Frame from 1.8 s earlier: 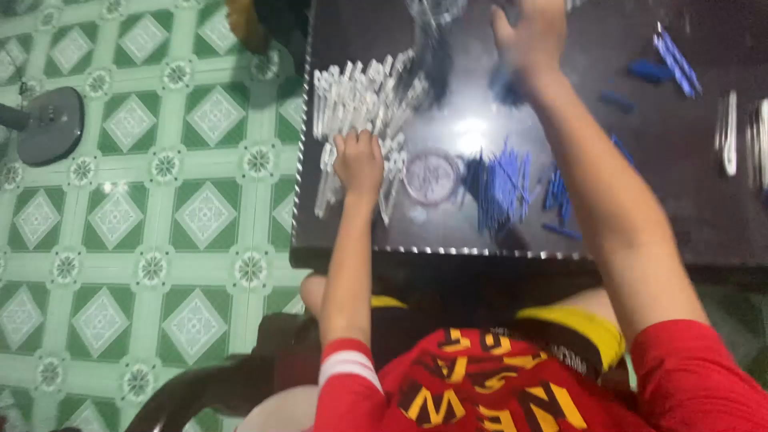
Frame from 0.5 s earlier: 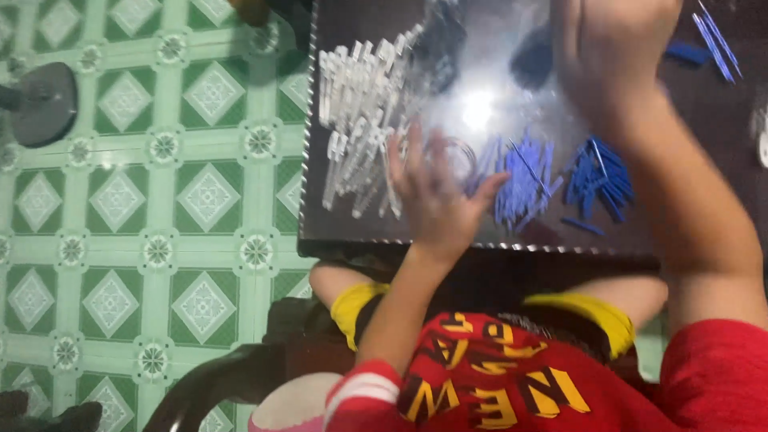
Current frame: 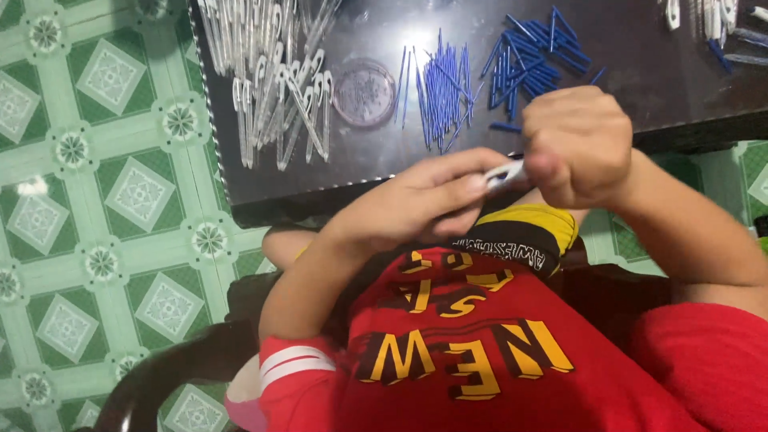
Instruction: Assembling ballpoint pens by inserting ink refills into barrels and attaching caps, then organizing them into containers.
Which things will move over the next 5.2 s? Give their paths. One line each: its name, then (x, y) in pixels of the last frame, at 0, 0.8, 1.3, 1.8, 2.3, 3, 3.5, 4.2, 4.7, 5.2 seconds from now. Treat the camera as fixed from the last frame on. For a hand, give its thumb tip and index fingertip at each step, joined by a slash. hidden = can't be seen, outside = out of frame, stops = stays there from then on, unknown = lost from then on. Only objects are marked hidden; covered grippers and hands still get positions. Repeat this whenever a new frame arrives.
clear pen barrel with white clip: (499, 179) (432, 167) (424, 152) (414, 134) (375, 156) (346, 94) (320, 77) hidden hidden hidden
left hand: (486, 183)/(520, 188) (437, 163)/(455, 138) (440, 115)/(441, 113) (405, 140)/(431, 121) (374, 159)/(393, 143) (334, 99)/(353, 92) (317, 88)/(323, 81) (354, 156)/(353, 151) (350, 158)/(353, 155) (343, 154)/(347, 150)
right hand: (544, 154)/(557, 167) (515, 86)/(522, 61) (448, 86)/(442, 93) (440, 112)/(433, 111) (486, 69)/(462, 66) (511, 105)/(503, 97) (518, 91)/(516, 94) outside outside outside

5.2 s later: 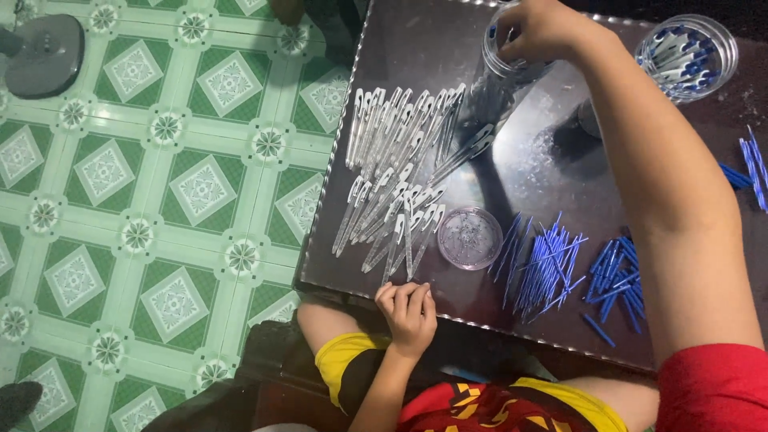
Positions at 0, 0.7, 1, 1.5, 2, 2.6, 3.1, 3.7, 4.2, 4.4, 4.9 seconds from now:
clear pen barrel with white clip: hidden hidden (523, 15) (595, 360) outside outside outside (500, 302) (489, 315) (495, 320) (460, 349)
blue plastic pen tube: hidden hidden hidden hidden hidden hidden outside (650, 293) hidden hidden hidden
left hand: (422, 288)/(428, 287) (425, 293)/(432, 288) (431, 295)/(424, 288) (585, 370)/(587, 338) outside outside outside (522, 279)/(537, 270) (508, 296)/(520, 289) (516, 300)/(526, 290) (474, 327)/(483, 307)
right hand: (506, 57)/(500, 50) (489, 39)/(483, 31) (518, 19)/(528, 16) (641, 350)/(632, 379) outside outside outside (636, 285)/(658, 279) (534, 273)/(526, 282) (534, 272)/(530, 279) (561, 280)/(566, 301)

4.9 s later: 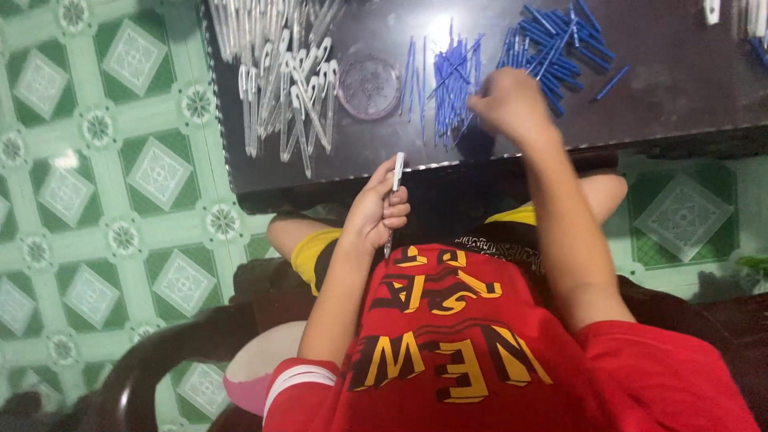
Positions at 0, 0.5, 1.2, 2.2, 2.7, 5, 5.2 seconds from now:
clear pen barrel with white clip: (392, 202) (404, 200) (428, 97) (417, 84) (429, 87) hidden hidden
bunch of thin blue ink refills: (452, 86) (452, 86) (452, 86) (443, 80) (448, 73) (435, 94) (435, 94)
left hand: (397, 175)/(403, 155) (403, 168)/(414, 164) (445, 103)/(426, 103) (431, 82)/(408, 82) (436, 87)/(416, 84) (365, 198)/(366, 190) (363, 196)/(364, 188)
right hand: (467, 97)/(479, 116) (496, 90)/(493, 93) (523, 125)/(527, 121) (465, 61)/(472, 47) (459, 105)/(470, 101) unknown

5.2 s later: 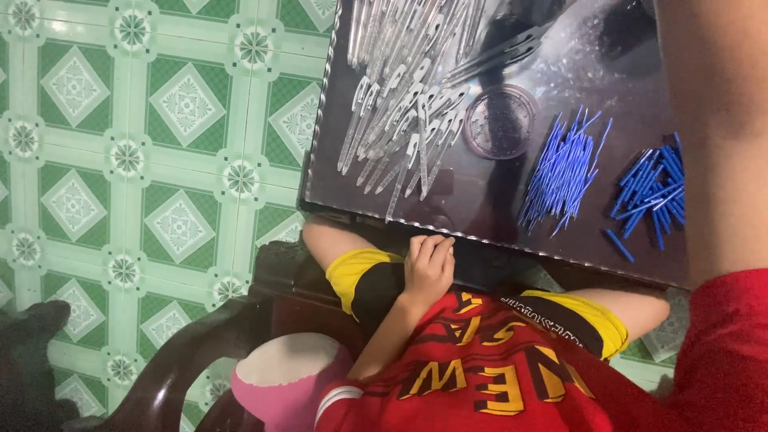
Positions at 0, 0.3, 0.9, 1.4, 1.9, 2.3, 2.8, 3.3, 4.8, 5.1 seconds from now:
clear pen barrel with white clip: hidden hidden hidden (654, 296) (622, 344) (614, 381) (566, 358) (592, 412) (551, 260) (547, 262)
blue plastic pen tube: hidden hidden hidden hidden hidden hidden (650, 350) (657, 404) hidden hidden
left hand: (449, 247)/(453, 240) (444, 245)/(448, 237) (481, 213)/(460, 193) (573, 302)/(555, 280) (555, 353)/(547, 317) (530, 373)/(498, 384) (501, 357)/(471, 384) (599, 412)/(592, 426) (555, 254)/(575, 233) (555, 255)/(571, 234)

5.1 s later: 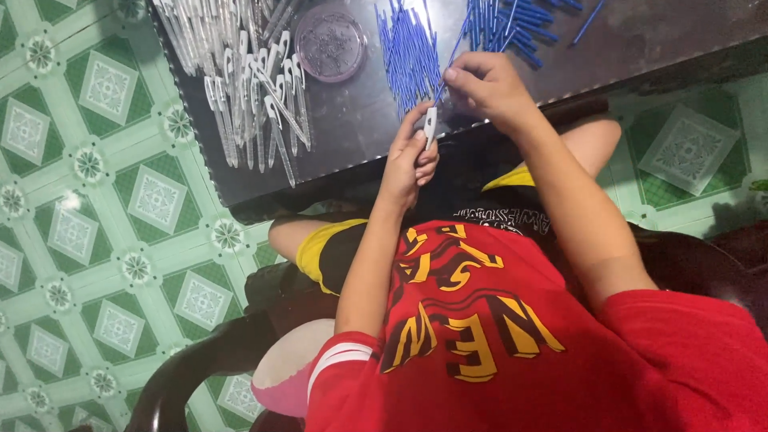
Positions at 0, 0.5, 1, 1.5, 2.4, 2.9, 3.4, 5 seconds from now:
clear pen barrel with white clip: (427, 142) (415, 149) (407, 165) (351, 145) (258, 110) hidden hidden hidden
thin blue ink refill: (456, 50) (446, 34) hidden hidden hidden hidden hidden hidden
left hand: (426, 130)/(433, 104) (414, 136)/(420, 110) (406, 147)/(407, 121) (365, 126)/(366, 132) (260, 113)/(252, 117) (269, 108)/(266, 113) (265, 131)/(243, 110) (349, 125)/(344, 133)
right hand: (444, 73)/(449, 84) (448, 26)/(449, 38) (406, 87)/(419, 94) (380, 115)/(380, 119) (473, 62)/(474, 76) (391, 125)/(397, 130) (344, 37)/(365, 43) unknown

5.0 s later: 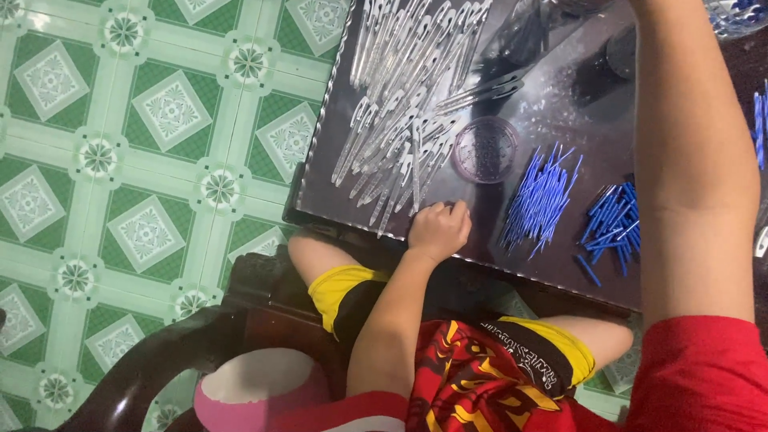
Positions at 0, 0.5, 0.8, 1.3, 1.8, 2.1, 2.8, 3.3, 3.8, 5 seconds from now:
clear pen barrel with white clip: hidden hidden hidden (621, 240) (520, 291) (508, 328) (579, 312) (547, 303) (535, 345) (617, 364)
left hand: (465, 216)/(457, 219) (465, 216)/(458, 217) (463, 216)/(456, 219) (460, 204)/(452, 208) (503, 292)/(507, 280) (485, 323)/(488, 315) (499, 286)/(480, 303) (484, 296)/(483, 289) (514, 342)/(513, 331) (541, 331)/(506, 362)

